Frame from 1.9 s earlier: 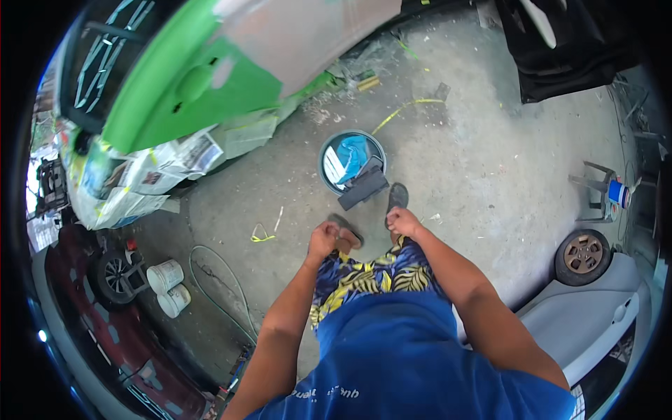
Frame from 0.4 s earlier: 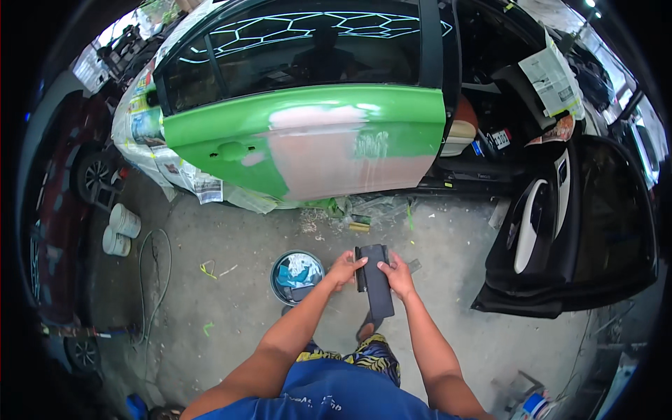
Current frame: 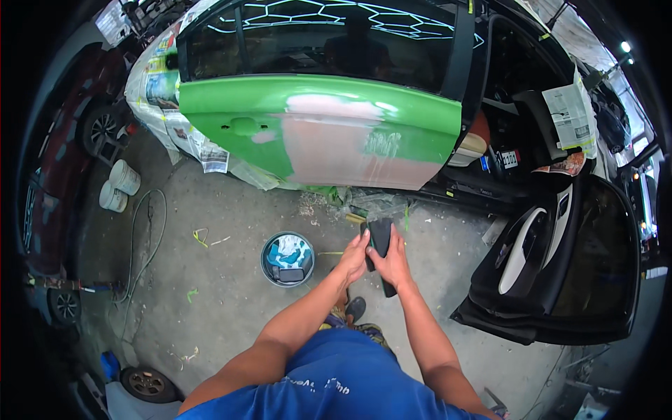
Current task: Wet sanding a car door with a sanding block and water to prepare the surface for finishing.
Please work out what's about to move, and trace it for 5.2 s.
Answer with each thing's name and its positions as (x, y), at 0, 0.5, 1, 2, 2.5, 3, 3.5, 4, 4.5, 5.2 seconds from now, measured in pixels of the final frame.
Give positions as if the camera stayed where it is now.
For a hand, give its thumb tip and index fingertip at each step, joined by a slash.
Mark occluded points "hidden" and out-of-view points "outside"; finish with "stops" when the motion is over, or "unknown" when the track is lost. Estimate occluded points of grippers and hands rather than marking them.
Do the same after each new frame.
long sanding block wrapped in black sandpaper: (382, 255) (377, 215) (377, 212) (389, 233) (385, 229) (362, 225) (373, 219) (374, 215) (384, 180) (380, 122)
blue cloth: (285, 255) (285, 255) (285, 255) (285, 255) (285, 255) (291, 257) (254, 94) (426, 87) (273, 196) (297, 270)
left hand: (368, 230)/(376, 231) (358, 195)/(367, 194) (363, 188)/(365, 185) (372, 209)/(369, 207) (296, 254)/(293, 255) (273, 256)/(276, 257) (240, 86)/(228, 86) (426, 104)/(424, 93) (262, 186)/(252, 187) (290, 270)/(287, 274)
right hand: (371, 249)/(394, 225) (363, 207)/(386, 185) (371, 204)/(393, 179) (377, 220)/(373, 204) (378, 215)/(372, 226) (354, 208)/(351, 216) (361, 213)/(361, 206) (363, 208)/(363, 200) (376, 185)/(376, 167) (365, 133)/(354, 123)

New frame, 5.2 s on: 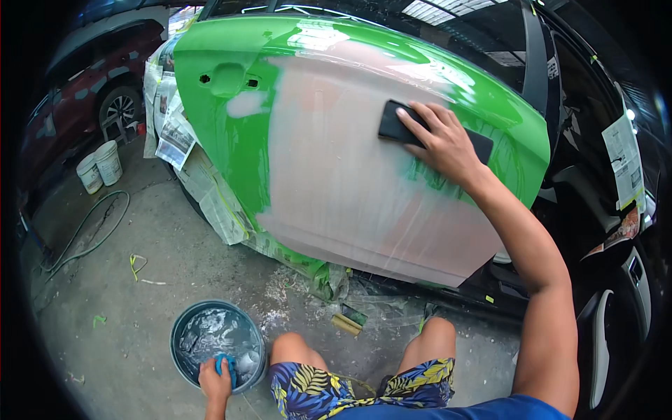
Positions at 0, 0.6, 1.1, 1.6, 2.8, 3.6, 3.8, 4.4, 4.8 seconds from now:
long sanding block wrapped in black sandpaper: (435, 133) (444, 134) (447, 122) (459, 120) (441, 132) (392, 105) (383, 83) (416, 102) (439, 130)
blue cloth: (226, 366) (229, 362) (230, 362) (231, 361) (225, 360) (215, 356) (215, 353) (218, 358) (218, 359)
right hand: (411, 146)/(400, 111) (421, 146)/(409, 110) (423, 134)/(413, 99) (437, 134)/(423, 97) (419, 144)/(407, 111) (369, 122)/(352, 87) (357, 97)/(338, 65) (394, 118)/(381, 84) (415, 136)/(403, 103)

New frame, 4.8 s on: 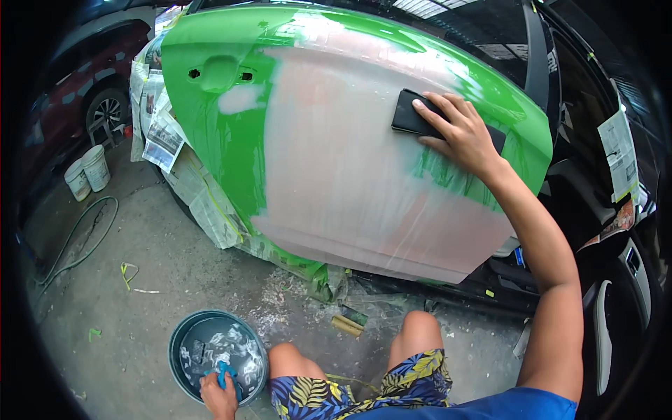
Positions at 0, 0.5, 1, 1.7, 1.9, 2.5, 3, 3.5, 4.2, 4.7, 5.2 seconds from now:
long sanding block wrapped in black sandpaper: (448, 124) (457, 114) (449, 100) (414, 104) (387, 74) (362, 63) (357, 70) (349, 88) (329, 58) (346, 67) (353, 80)
right hand: (422, 129)/(411, 95) (431, 128)/(419, 90) (423, 116)/(408, 78) (387, 119)/(370, 83) (364, 94)/(345, 59) (340, 85)/(319, 53) (326, 86)/(309, 56) (319, 101)/(302, 70) (304, 79)/(287, 48) (316, 82)/(298, 50) (328, 95)/(308, 64)

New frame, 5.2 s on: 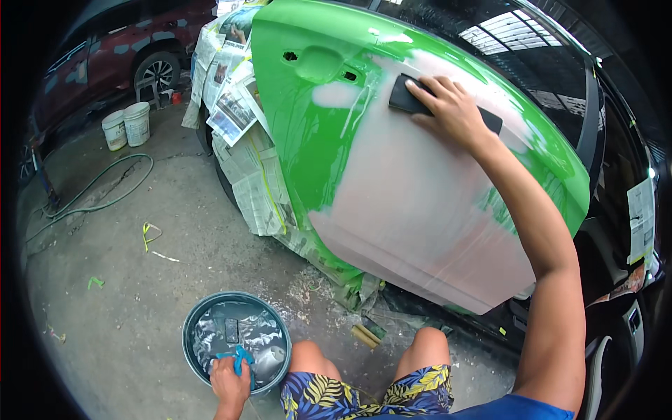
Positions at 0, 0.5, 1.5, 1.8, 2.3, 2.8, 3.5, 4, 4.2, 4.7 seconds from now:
long sanding block wrapped in black sandpaper: (445, 107) (459, 116) (440, 105) (429, 99) (428, 97) (418, 82) (436, 104) (457, 115) (452, 94) (479, 131)
right hand: (418, 114)/(409, 81) (433, 121)/(428, 90) (411, 112)/(403, 79) (396, 101)/(388, 67) (393, 96)/(384, 64) (388, 91)/(380, 59) (407, 109)/(400, 77) (429, 122)/(423, 88) (423, 100)/(415, 67) (453, 137)/(448, 103)

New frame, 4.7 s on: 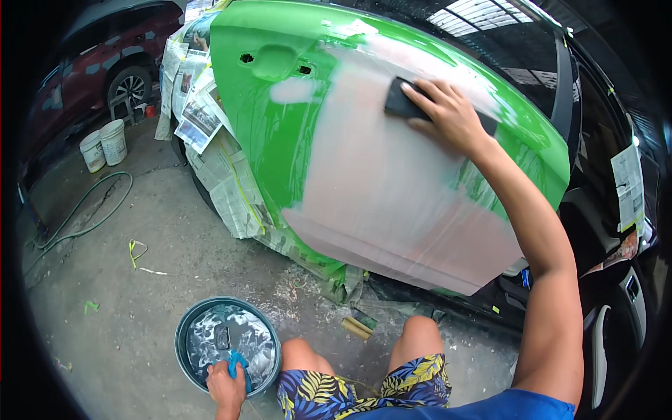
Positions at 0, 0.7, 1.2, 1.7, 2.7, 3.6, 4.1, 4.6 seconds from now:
long sanding block wrapped in black sandpaper: (440, 110) (447, 98) (441, 113) (413, 81) (397, 88) (393, 332) (393, 345) (389, 344)
blue cloth: (238, 365) (237, 363) (235, 366) (239, 363) (237, 363) (212, 293) (393, 54) (453, 80)
left hand: (238, 368)/(229, 371) (238, 366)/(229, 370) (236, 368)/(227, 371) (238, 368)/(230, 371) (240, 367)/(232, 370) (203, 284)/(193, 271) (407, 60)/(379, 44) (439, 90)/(442, 77)
right hand: (415, 120)/(405, 86) (420, 108)/(409, 72) (414, 122)/(406, 89) (382, 95)/(372, 62) (362, 95)/(349, 63) (381, 319)/(384, 309) (380, 334)/(384, 317) (374, 333)/(379, 314)

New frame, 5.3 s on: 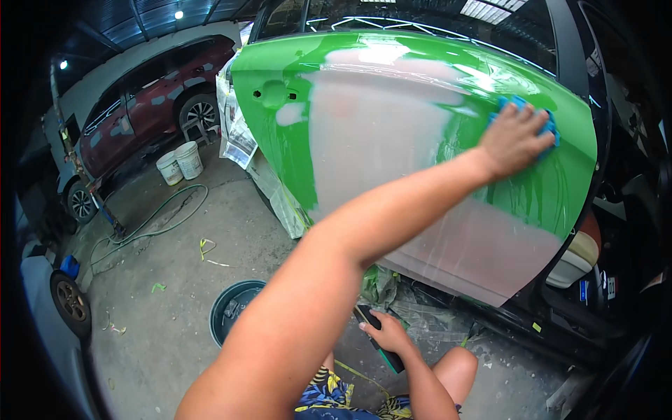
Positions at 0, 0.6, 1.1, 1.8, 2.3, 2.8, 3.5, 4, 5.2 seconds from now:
long sanding block wrapped in black sandpaper: (379, 338) (398, 335) (391, 333) (398, 342) (395, 340) (398, 327) (391, 76) (357, 58) (354, 66)
blue cloth: (530, 122) (253, 257) (247, 323) stops
left hand: (538, 148)/(544, 135) (257, 246)/(250, 244) (276, 249)/(272, 249) (284, 397)/(278, 406) (263, 289)/(260, 302) (266, 343)/(259, 332) (250, 332)/(249, 331) (249, 340)/(246, 342) (247, 342)/(244, 344)
right hand: (362, 325)/(373, 311) (382, 318)/(393, 308) (374, 317)/(387, 305) (383, 325)/(400, 317) (381, 322)/(393, 314) (396, 302)/(386, 305) (388, 89)/(361, 59) (355, 69)/(332, 54) (355, 76)/(330, 63)

